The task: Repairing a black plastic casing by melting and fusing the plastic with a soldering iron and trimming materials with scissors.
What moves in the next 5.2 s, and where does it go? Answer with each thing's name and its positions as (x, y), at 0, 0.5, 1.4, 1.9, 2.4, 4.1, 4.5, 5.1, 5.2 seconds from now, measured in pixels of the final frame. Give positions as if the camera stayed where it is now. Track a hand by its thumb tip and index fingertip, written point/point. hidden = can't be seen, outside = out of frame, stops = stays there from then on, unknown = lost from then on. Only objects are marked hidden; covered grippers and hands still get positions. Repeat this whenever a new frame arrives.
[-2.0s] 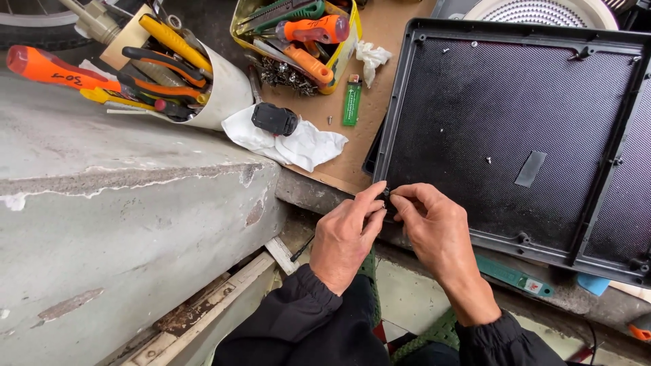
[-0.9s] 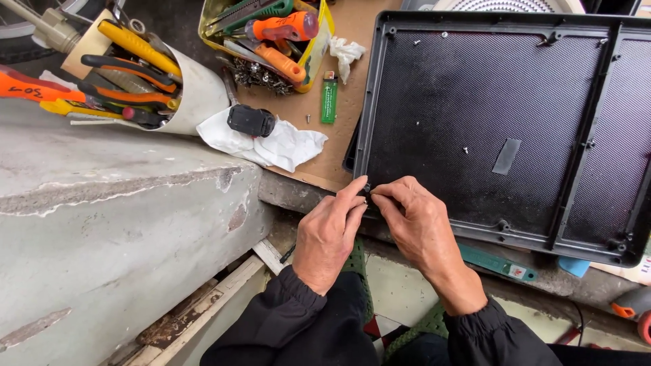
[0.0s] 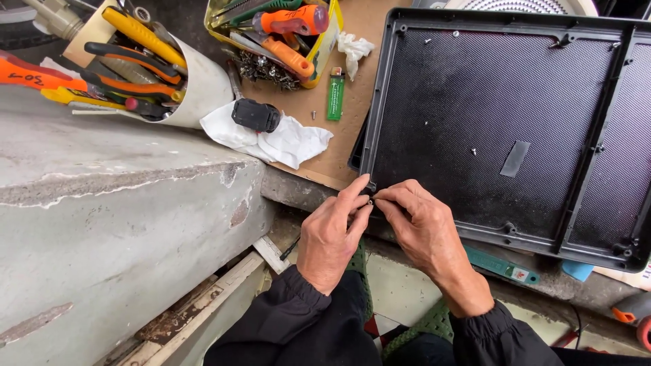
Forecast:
orange soldering iron: hidden hidden outside outside outside hidden hidden (591, 218) (589, 226)
black plastic casing: (514, 137) (514, 143) (523, 158) (532, 141) (492, 135) (521, 142) (526, 148) (537, 133) (537, 136)
left hand: (368, 207)/(367, 175) (370, 210)/(369, 197) (374, 221)/(379, 216) (381, 219)/(388, 211) (376, 228)/(377, 217) (389, 201)/(388, 195) (385, 214)/(384, 205) (399, 231)/(381, 218) (400, 226)/(380, 219)
right hand: (380, 202)/(374, 197) (381, 206)/(377, 200) outside outside outside unknown

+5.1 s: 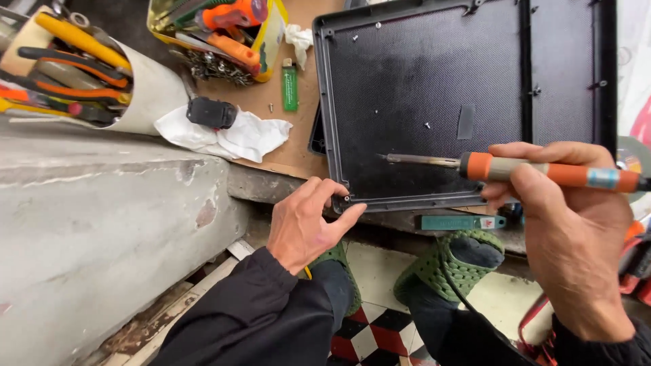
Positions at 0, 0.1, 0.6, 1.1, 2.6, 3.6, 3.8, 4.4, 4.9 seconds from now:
orange soldering iron: (529, 171) (530, 178) (514, 189) (496, 207) (478, 200) (470, 203) (468, 202) (472, 203) (464, 203)
left hand: (360, 207)/(343, 198) (360, 202)/(341, 199) (346, 187)/(340, 203) (349, 192)/(347, 195) stops
right hand: (519, 166)/(533, 160) (528, 172)/(541, 164) (509, 185)/(514, 179) (488, 198)/(489, 203) (464, 227)/(469, 224) (448, 234)/(449, 225) (449, 233)/(453, 225) (459, 235)/(461, 226) (450, 233)/(452, 224)

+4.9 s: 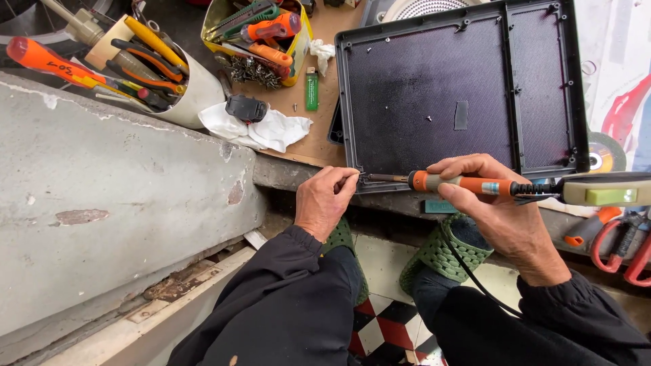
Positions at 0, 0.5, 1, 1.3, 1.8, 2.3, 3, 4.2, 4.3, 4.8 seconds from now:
orange soldering iron: (456, 184) (456, 182) (459, 182) (456, 182) (459, 183) (455, 183) (454, 181) (452, 165) (458, 164) (511, 181)
left hand: (354, 177)/(356, 178) (354, 180)/(356, 179) (355, 181)/(357, 177) (354, 180)/(355, 179) (355, 178)/(355, 179) (356, 181)/(356, 178) (343, 183)/(345, 173) (349, 180)/(351, 174) (349, 180)/(350, 180) (352, 183)/(346, 190)
right hand: (442, 186)/(443, 179) (443, 184)/(443, 178) (447, 185)/(447, 180) (445, 185)/(445, 180) (447, 186)/(446, 183) (442, 187)/(442, 182) (443, 184)/(443, 179) (439, 171)/(440, 166) (446, 167)/(447, 163) (500, 178)/(503, 177)

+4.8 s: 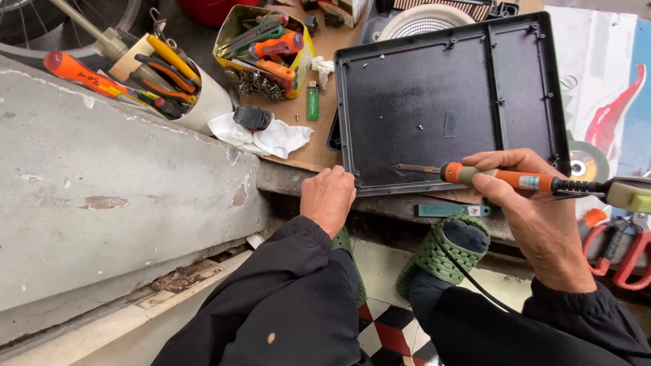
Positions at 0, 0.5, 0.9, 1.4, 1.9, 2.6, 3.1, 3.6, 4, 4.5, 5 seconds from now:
orange soldering iron: (486, 177) (485, 177) (464, 177) (451, 170) (511, 146) (448, 183) (438, 182) stops
left hand: (349, 186)/(344, 193) (350, 183)/(351, 184) (349, 183)/(348, 187) (343, 176)/(339, 179) (341, 182)/(343, 176) (348, 182)/(355, 171) (351, 181)/(358, 172) (352, 183)/(357, 170) (353, 183)/(359, 169) (354, 183)/(361, 168) (354, 181)/(363, 174)
right hand: (477, 174)/(479, 174) (477, 175)/(475, 172) (455, 174)/(454, 172) (442, 167)/(436, 163) (519, 138)/(518, 139) (432, 180)/(435, 170) (424, 183)/(425, 173) stops

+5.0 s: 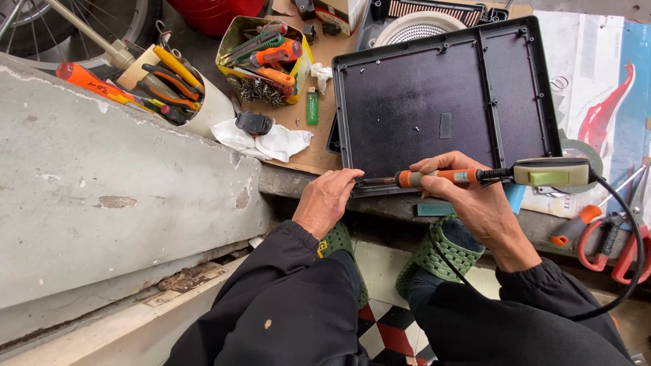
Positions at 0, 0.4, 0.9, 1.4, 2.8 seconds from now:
orange soldering iron: (432, 178) (434, 178) (441, 172) (449, 170) (465, 170)
left hand: (352, 183)/(361, 175) (349, 182)/(354, 178) (337, 172)/(340, 161) (353, 191)/(349, 184) (351, 149)/(356, 157)
right hand: (423, 179)/(423, 170) (422, 179)/(424, 170) (433, 166)/(429, 165) (443, 162)/(442, 162) (461, 159)/(460, 162)

